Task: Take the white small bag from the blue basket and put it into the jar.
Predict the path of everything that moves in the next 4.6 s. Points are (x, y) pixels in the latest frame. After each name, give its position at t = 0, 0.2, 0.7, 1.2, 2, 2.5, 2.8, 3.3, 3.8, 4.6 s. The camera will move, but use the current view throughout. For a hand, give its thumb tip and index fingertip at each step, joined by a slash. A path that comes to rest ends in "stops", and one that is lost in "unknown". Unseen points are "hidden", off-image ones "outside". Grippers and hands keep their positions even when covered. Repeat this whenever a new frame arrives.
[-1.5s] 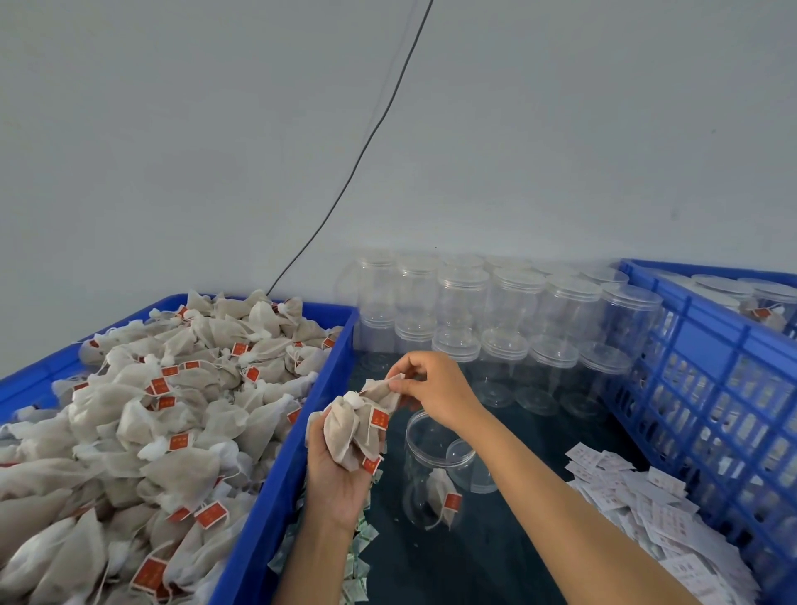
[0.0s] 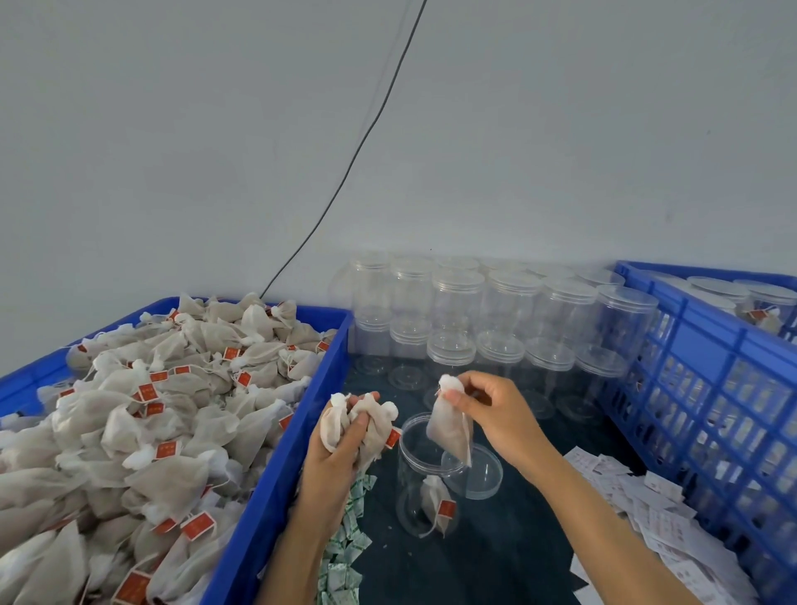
bunch of white tea bags: (357, 427) (361, 425) (347, 423) (348, 429) (364, 411) (356, 405) (375, 417) (424, 401) (431, 449) (448, 459)
white tea bag with red tag: (450, 422) (448, 436) (440, 438) (439, 484) (439, 484) (439, 484) (439, 484) (439, 484) hidden hidden
white tea bag with red tag: hidden hidden hidden (395, 384) (444, 463) (444, 463) hidden hidden hidden hidden
white tea bag with red tag: hidden hidden hidden hidden (394, 412) (446, 460) (446, 460) (446, 460) hidden hidden
left hand: (365, 413)/(373, 391) (370, 413)/(375, 388) (333, 398)/(360, 387) (350, 395)/(371, 395) (387, 404)/(391, 375) (380, 397)/(387, 384) (394, 411)/(384, 389) (363, 456)/(360, 433) (460, 514)/(421, 445) (334, 462)/(343, 423)
right hand: (442, 386)/(441, 387) (442, 409)/(438, 409) (441, 408)/(438, 394) (402, 356)/(404, 362) (384, 394)/(385, 387) (426, 406)/(425, 399) (362, 393)/(373, 394) (427, 367)/(433, 368) (433, 428)/(437, 430) (485, 412)/(464, 407)

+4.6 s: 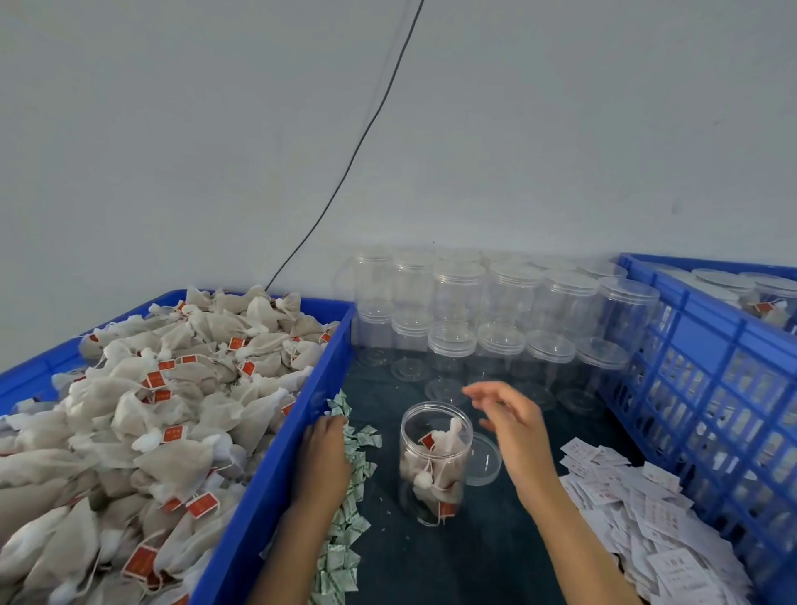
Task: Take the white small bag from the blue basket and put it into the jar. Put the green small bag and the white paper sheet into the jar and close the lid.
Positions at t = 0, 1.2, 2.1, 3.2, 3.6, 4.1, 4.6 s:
clear round lid: (476, 459) (476, 459) (476, 459) (475, 458) (496, 435) (501, 432) (462, 435)
bunch of white tea bags: (445, 444) (445, 444) (455, 458) (443, 450) (445, 451) (453, 459) (443, 465)
left hand: (335, 449)/(344, 412) (442, 428)/(406, 381) (472, 512)/(421, 435) (463, 503)/(408, 432) (464, 509)/(414, 432) (472, 514)/(428, 425) (473, 509)/(431, 425)
right hand: (481, 401)/(461, 396) (527, 467)/(526, 445) (487, 410)/(504, 414) (460, 465)/(492, 420) (465, 450)/(511, 395) (474, 453)/(492, 372) (442, 434)/(427, 405)

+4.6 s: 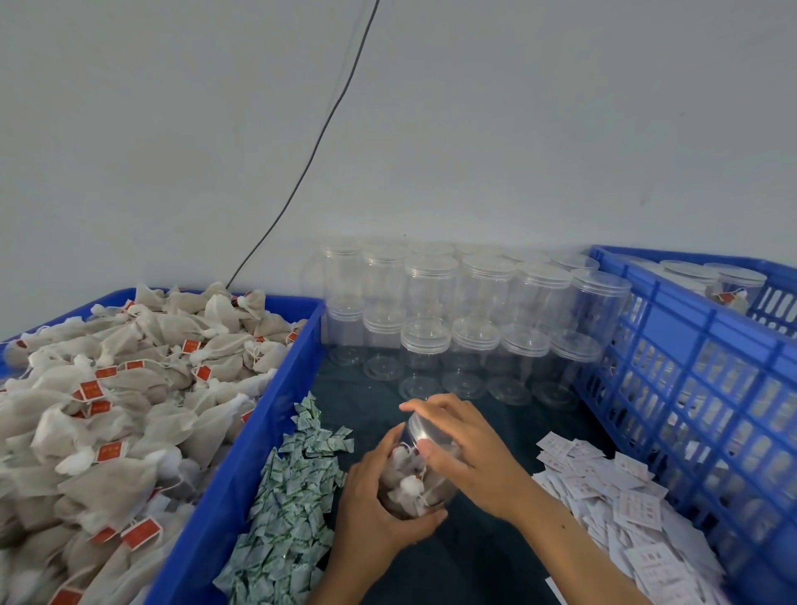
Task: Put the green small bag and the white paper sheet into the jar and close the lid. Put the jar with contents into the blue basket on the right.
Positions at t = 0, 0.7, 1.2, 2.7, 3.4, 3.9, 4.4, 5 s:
clear plastic jar: (417, 473) (409, 471) (395, 462) (505, 377) hidden hidden (735, 307) (735, 307)
clear round lid: (436, 437) (449, 441) (437, 429) (534, 323) hidden hidden (737, 290) (737, 290)
bunch of white tea bags: (417, 469) (418, 467) (404, 455) (502, 375) hidden hidden hidden hidden
left hand: (449, 515)/(404, 427) (394, 455)/(407, 457) (392, 458)/(391, 437) (464, 363)/(505, 367) unknown
right hand: (414, 438)/(398, 406) (431, 433)/(417, 397) (419, 420)/(406, 384) (493, 350)/(530, 323) unknown

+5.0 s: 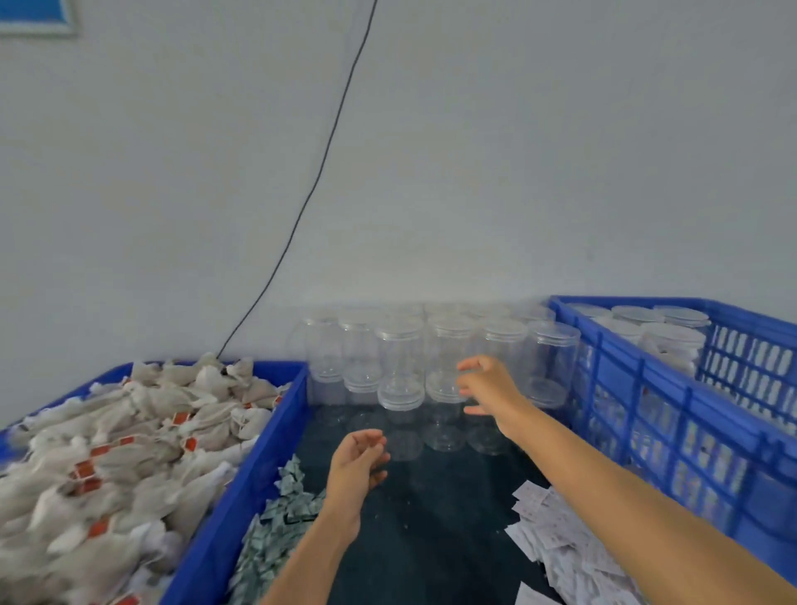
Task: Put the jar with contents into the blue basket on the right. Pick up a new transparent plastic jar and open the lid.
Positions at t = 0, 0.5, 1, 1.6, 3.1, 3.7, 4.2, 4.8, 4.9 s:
clear plastic jar: (401, 357) (401, 357) (397, 370) (401, 530) (393, 528) (384, 525) (392, 539) (378, 516) (368, 507)
clear round lid: (400, 329) (400, 329) (398, 339) (411, 499) (401, 497) (398, 497) (412, 511) (389, 477) (378, 469)
left hand: (379, 450)/(383, 440) (405, 382)/(373, 356) (412, 399)/(372, 369) (430, 587)/(383, 511) (415, 587)/(377, 496) (403, 575)/(359, 491) (414, 599)/(381, 499) (403, 572)/(362, 497) (395, 559)/(345, 485)
right hand: (460, 381)/(456, 368) (423, 383)/(428, 361) (409, 400)/(419, 367) (407, 474)/(418, 446) (384, 545)/(373, 452) (366, 498)/(394, 436) (449, 531)/(357, 491) (433, 505)/(372, 439) (413, 480)/(386, 446)

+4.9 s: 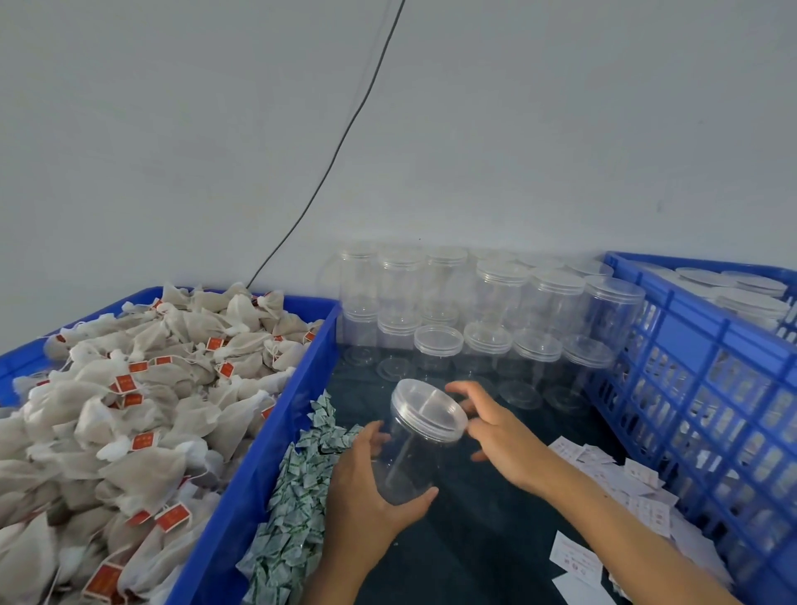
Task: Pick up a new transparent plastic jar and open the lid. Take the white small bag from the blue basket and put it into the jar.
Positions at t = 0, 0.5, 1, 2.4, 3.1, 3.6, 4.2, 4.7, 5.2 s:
clear plastic jar: (415, 447) (424, 455) (424, 474) (405, 448) (407, 451) (411, 460) stops
clear round lid: (428, 410) (447, 429) (456, 448) (469, 467) (469, 472) stops
bunch of white tea bags: hidden hidden hidden hidden hidden hidden (205, 400) (205, 400) (193, 367)
left hand: (440, 498)/(387, 422) (442, 508)/(394, 424) (438, 540)/(414, 443) (429, 486)/(390, 434) (431, 497)/(389, 438) (380, 441)/(367, 406) (228, 428)/(206, 380) (220, 424)/(212, 402) (176, 377)/(172, 367)
right hand: (460, 425)/(433, 388) (427, 447)/(424, 388) (471, 486)/(412, 416) (433, 498)/(478, 434) (435, 488)/(495, 427) (458, 482)/(476, 436) (306, 379)/(286, 349) (245, 395)/(237, 369) (215, 363)/(241, 366)

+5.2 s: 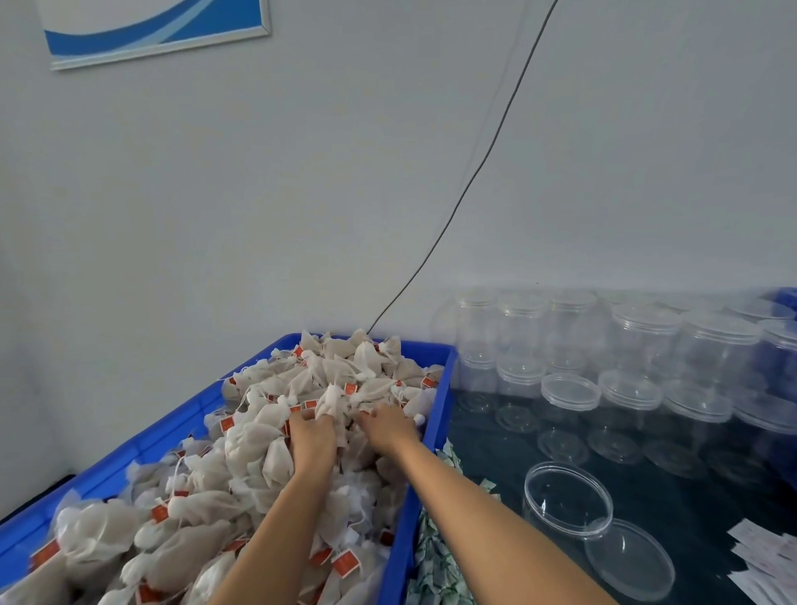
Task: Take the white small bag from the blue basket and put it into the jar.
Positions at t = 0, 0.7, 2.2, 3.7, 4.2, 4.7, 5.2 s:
bunch of white tea bags: (336, 412) (350, 407) (542, 443) (537, 450) (548, 463) (527, 453) (562, 473)
white tea bag with red tag: hidden hidden (582, 478) (590, 562) stops
white tea bag with red tag: hidden hidden hidden (572, 447) (599, 470) (578, 506) (586, 522)
left hand: (327, 422)/(322, 411) (336, 385)/(337, 390) (548, 425)/(538, 424) (520, 422)/(543, 429) (547, 424)/(557, 436) (514, 398)/(552, 398) (568, 439)/(564, 410)
right hand: (355, 408)/(373, 411) (373, 386)/(377, 374) (579, 464)/(563, 438) (553, 423)/(557, 425) (563, 415)/(570, 407) (560, 447)/(554, 443) (550, 428)/(558, 431)

